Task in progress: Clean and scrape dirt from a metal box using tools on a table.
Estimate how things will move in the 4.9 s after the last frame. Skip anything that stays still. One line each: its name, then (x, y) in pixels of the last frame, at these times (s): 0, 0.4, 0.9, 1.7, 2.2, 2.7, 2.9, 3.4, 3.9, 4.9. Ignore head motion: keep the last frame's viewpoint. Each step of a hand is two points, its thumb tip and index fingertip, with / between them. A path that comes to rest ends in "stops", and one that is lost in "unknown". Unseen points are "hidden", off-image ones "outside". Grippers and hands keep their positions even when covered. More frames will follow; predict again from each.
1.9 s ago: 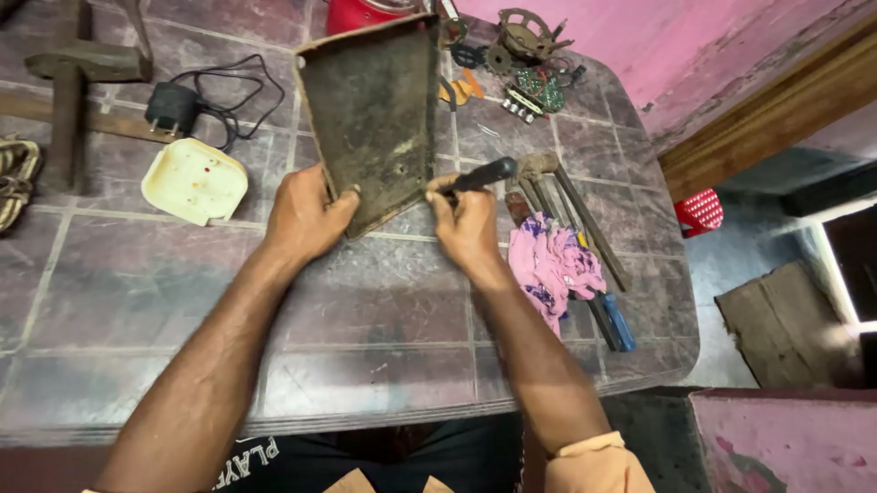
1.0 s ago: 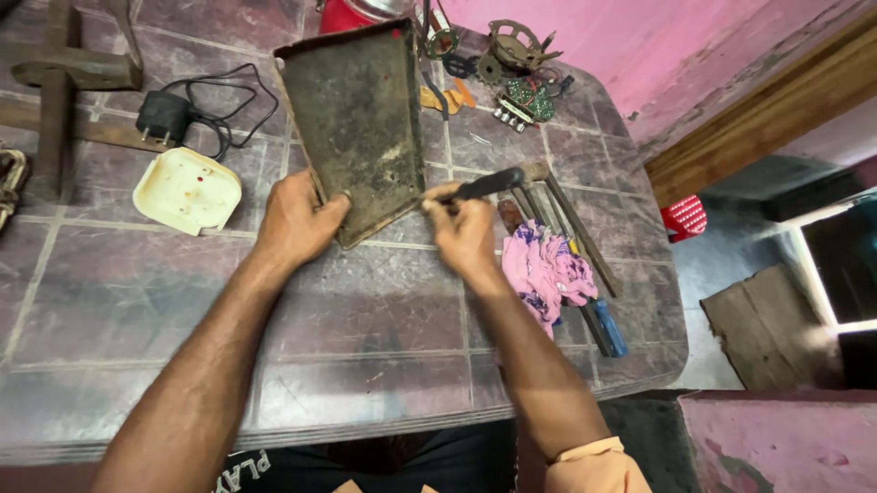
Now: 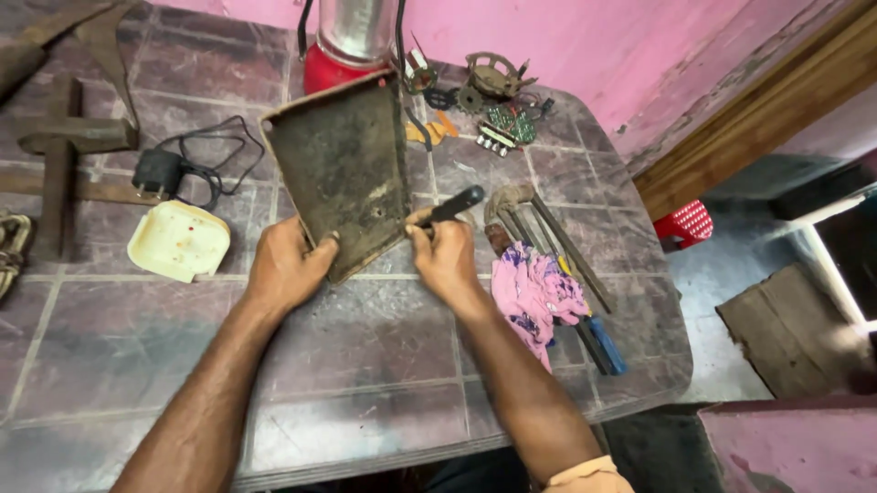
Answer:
dirty rectangular metal box tray: (343, 173) (348, 172) (358, 175) (356, 173) (367, 177) stops
black-handled scraping tool: (447, 210) (440, 219) (452, 214) (453, 246) (370, 319) (376, 289) (384, 280) (368, 312) (391, 285) (396, 277)
right hand: (414, 227)/(411, 220) (408, 237)/(405, 232) (414, 229)/(413, 222) (424, 234)/(430, 235) (361, 314)/(367, 308) (370, 285)/(374, 273) (375, 276)/(383, 275) (361, 301)/(367, 298) (380, 281)/(389, 280) (383, 270)/(382, 263)

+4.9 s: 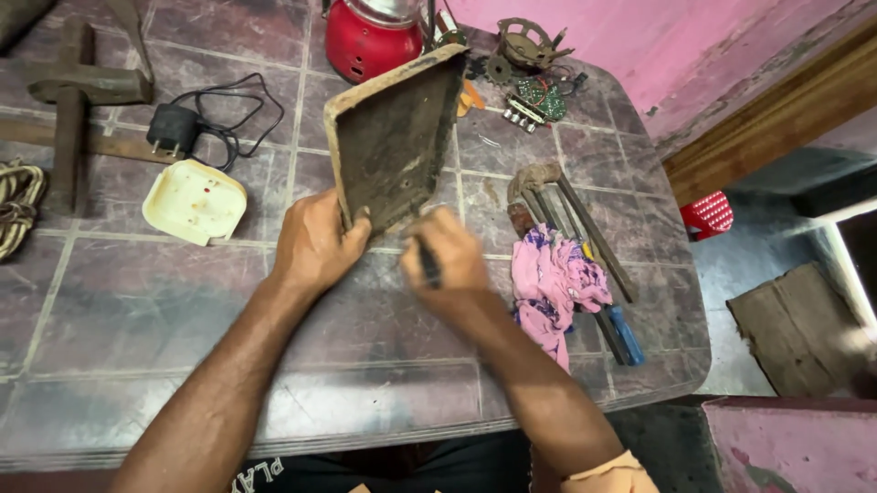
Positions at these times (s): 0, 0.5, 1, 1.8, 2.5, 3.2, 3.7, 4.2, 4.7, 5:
dirty rectangular metal box tray: (393, 141) (398, 151) (403, 146) (392, 145) (389, 144) (362, 139) stops
black-handled scraping tool: (423, 251) (485, 206) (447, 216) (437, 229) (441, 220) (473, 220) (429, 264) (437, 249) (421, 247) (418, 253)
left hand: (365, 215)/(358, 202) (358, 214)/(358, 197) (361, 212)/(356, 202) (356, 210)/(355, 192) (357, 211)/(355, 191) (352, 204)/(335, 175) (348, 204)/(339, 177) stops
right hand: (410, 242)/(409, 235) (478, 192)/(475, 192) (434, 205)/(433, 206) (421, 215)/(420, 218) (427, 210)/(427, 213) (452, 219)/(459, 206) (405, 266)/(413, 250) (415, 245)/(423, 234) (395, 242)/(403, 239) (387, 242)/(406, 248)

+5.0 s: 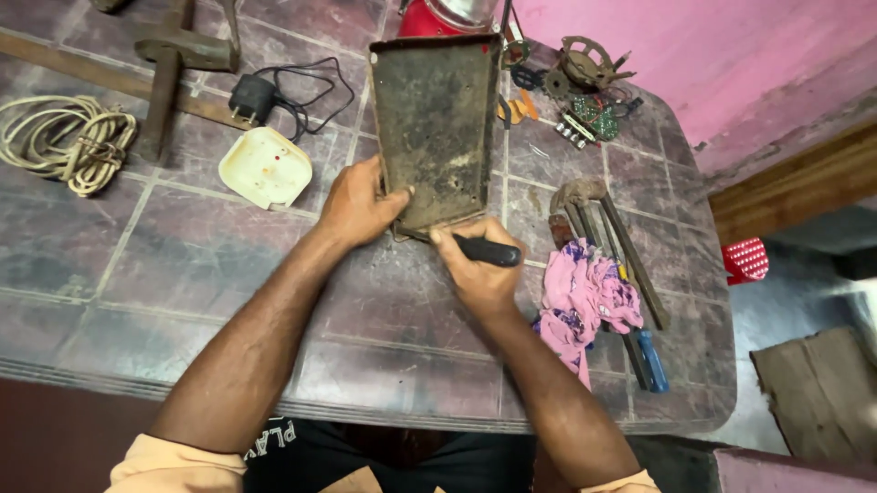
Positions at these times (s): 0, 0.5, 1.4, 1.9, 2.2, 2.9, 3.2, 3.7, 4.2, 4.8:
dirty rectangular metal box tray: (434, 131) (432, 128) (436, 130) (433, 130) (432, 131) (436, 131) (443, 134) (439, 132) (456, 140) (449, 138)
black-handled scraping tool: (466, 246) (471, 239) (496, 229) (512, 227) (444, 277) (456, 267) (466, 261) (479, 258) (453, 264) (453, 264)
right hand: (438, 231)/(454, 241) (446, 226)/(450, 228) (465, 218)/(469, 222) (486, 223)/(491, 219) (419, 270)/(421, 263) (430, 264)/(433, 254) (440, 258)/(444, 251) (446, 251)/(450, 246) (427, 259)/(429, 252) (429, 260)/(432, 252)

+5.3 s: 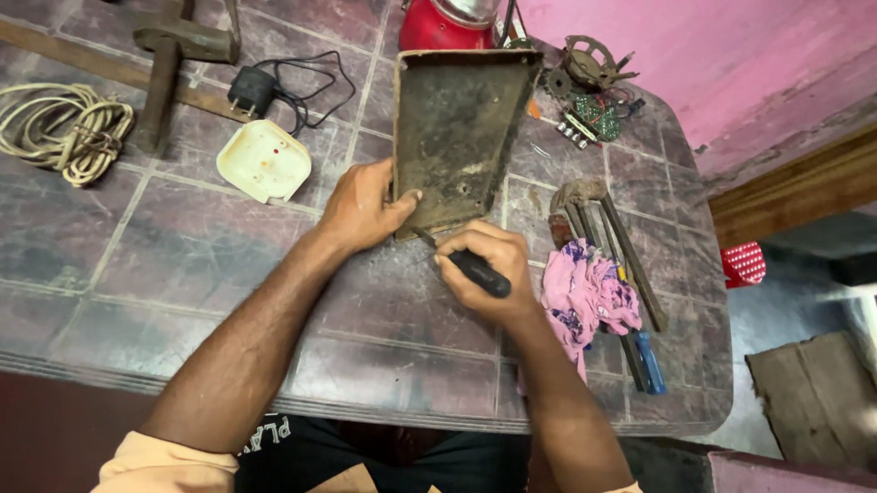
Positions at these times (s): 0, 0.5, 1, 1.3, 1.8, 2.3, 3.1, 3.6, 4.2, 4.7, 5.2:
dirty rectangular metal box tray: (459, 138) (452, 137) (441, 138) (447, 143) stops
black-handled scraping tool: (466, 264) (484, 256) (579, 204) (567, 203) (560, 211) (549, 211) (538, 213) (551, 212) (542, 207) stops
right hand: (441, 257)/(446, 250) (457, 250)/(461, 247) (557, 204)/(581, 192) (545, 206)/(557, 192) (537, 210)/(552, 197) (527, 213)/(535, 200) (518, 211)/(529, 201) (530, 207)/(543, 198) (516, 207)/(522, 199) (515, 207)/(523, 198) (512, 212)/(519, 204)

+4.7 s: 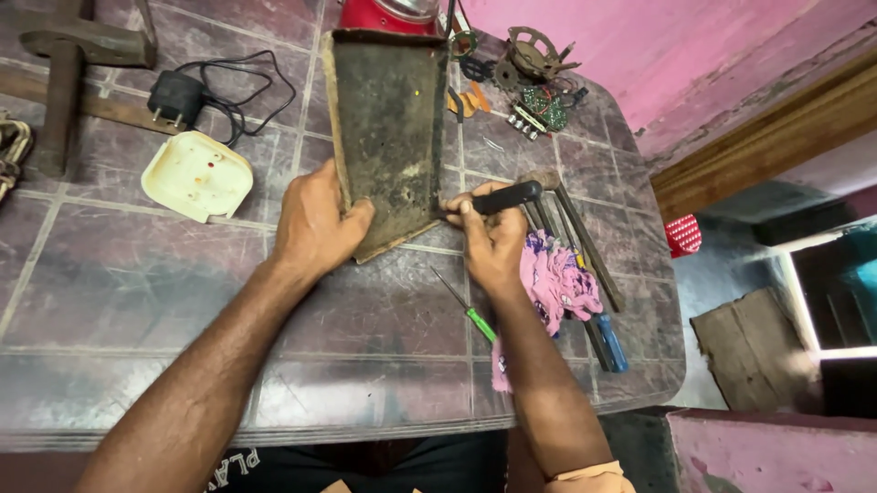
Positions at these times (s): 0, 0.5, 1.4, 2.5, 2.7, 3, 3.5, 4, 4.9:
dirty rectangular metal box tray: (388, 140) (387, 141) (373, 139) (391, 156) (390, 157) (390, 154) (386, 152) (389, 152) (396, 155)
black-handled scraping tool: (492, 201) (490, 205) (463, 215) (439, 254) (439, 268) (429, 267) (439, 244) (439, 249) (437, 265)
left hand: (366, 203)/(354, 171) (364, 203)/(350, 176) (354, 173)/(335, 137) (353, 195)/(343, 182) (351, 194)/(346, 177) (353, 194)/(345, 181) (351, 190)/(346, 170) (351, 192)/(346, 172) (352, 193)/(346, 179)
right hand: (466, 203)/(474, 193) (463, 209)/(469, 200) (437, 223)/(444, 210) (407, 239)/(407, 246) (397, 260)/(404, 265) (395, 254)/(399, 257) (394, 239)/(407, 241) (397, 241)/(403, 245) (393, 259)/(403, 260)

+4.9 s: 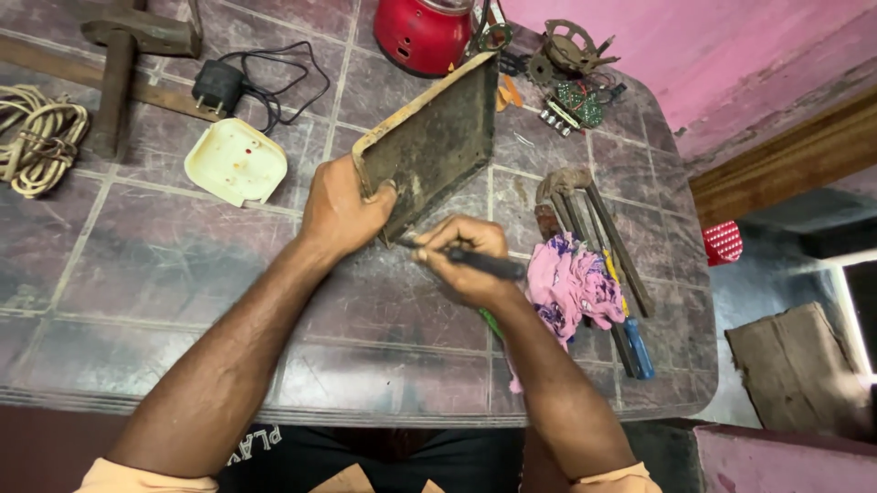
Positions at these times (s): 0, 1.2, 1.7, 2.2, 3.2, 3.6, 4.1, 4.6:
black-handled scraping tool: (465, 257) (459, 267) (475, 222) (476, 229) (490, 226) (496, 217) (524, 194) (500, 210)
left hand: (386, 184)/(381, 171) (385, 184)/(374, 172) (386, 185)/(379, 175) (387, 188)/(376, 176) (384, 189)/(382, 168) (388, 194)/(380, 177) (374, 194)/(355, 198) (362, 193)/(333, 215)
right hand: (422, 250)/(432, 251) (426, 246)/(429, 252) (434, 222)/(444, 223) (446, 222)/(452, 228) (454, 218)/(460, 223) (464, 208)/(471, 213) (486, 182)/(495, 187) (475, 190)/(487, 196)

